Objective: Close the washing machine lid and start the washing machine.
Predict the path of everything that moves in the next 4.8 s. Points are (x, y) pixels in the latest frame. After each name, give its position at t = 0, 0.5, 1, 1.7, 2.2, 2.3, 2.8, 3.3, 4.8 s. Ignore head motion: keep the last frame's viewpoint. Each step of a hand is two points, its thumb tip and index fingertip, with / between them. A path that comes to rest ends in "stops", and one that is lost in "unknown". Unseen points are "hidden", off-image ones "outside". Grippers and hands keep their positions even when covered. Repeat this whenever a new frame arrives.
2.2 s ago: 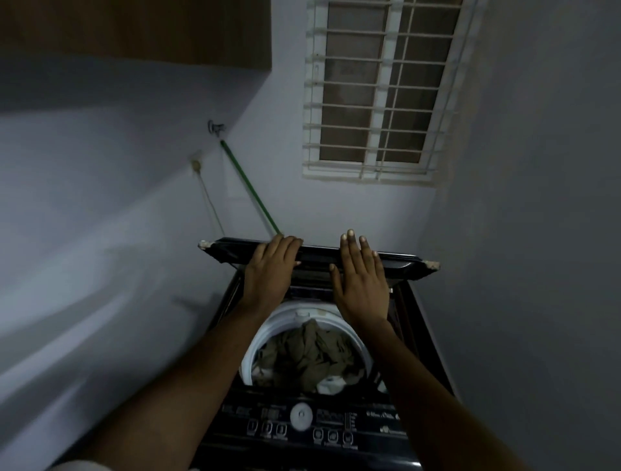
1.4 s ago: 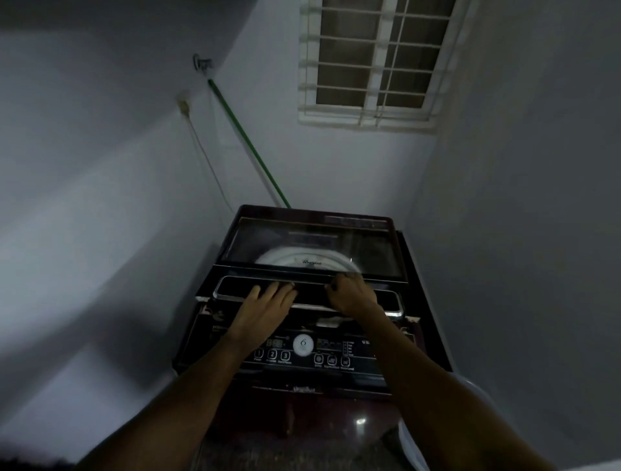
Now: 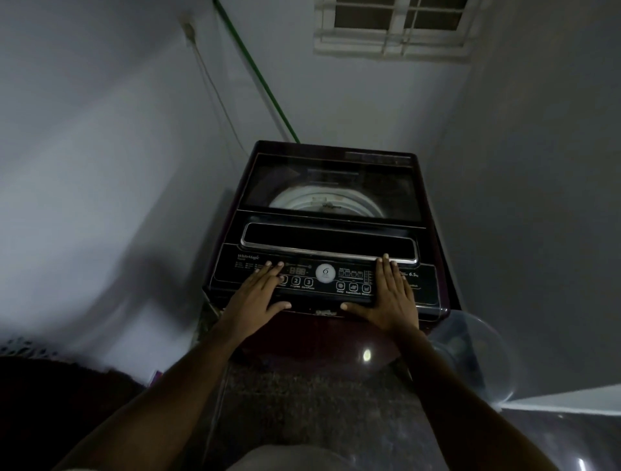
left hand: (293, 301)/(280, 283) (290, 305)/(282, 261) (293, 305)/(275, 246) (294, 304)/(276, 246) (294, 305)/(276, 248) (293, 305)/(276, 249) (289, 304)/(289, 279) (289, 308)/(291, 276) (289, 311)/(294, 262)

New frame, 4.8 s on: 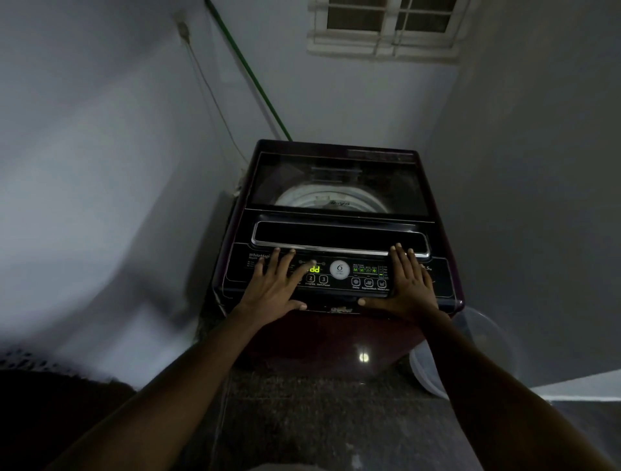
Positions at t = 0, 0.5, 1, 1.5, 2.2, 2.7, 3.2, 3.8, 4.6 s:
left hand: (304, 310)/(308, 260) (310, 307)/(285, 240) (310, 299)/(285, 239) (311, 299)/(289, 239) (319, 304)/(287, 240) stops

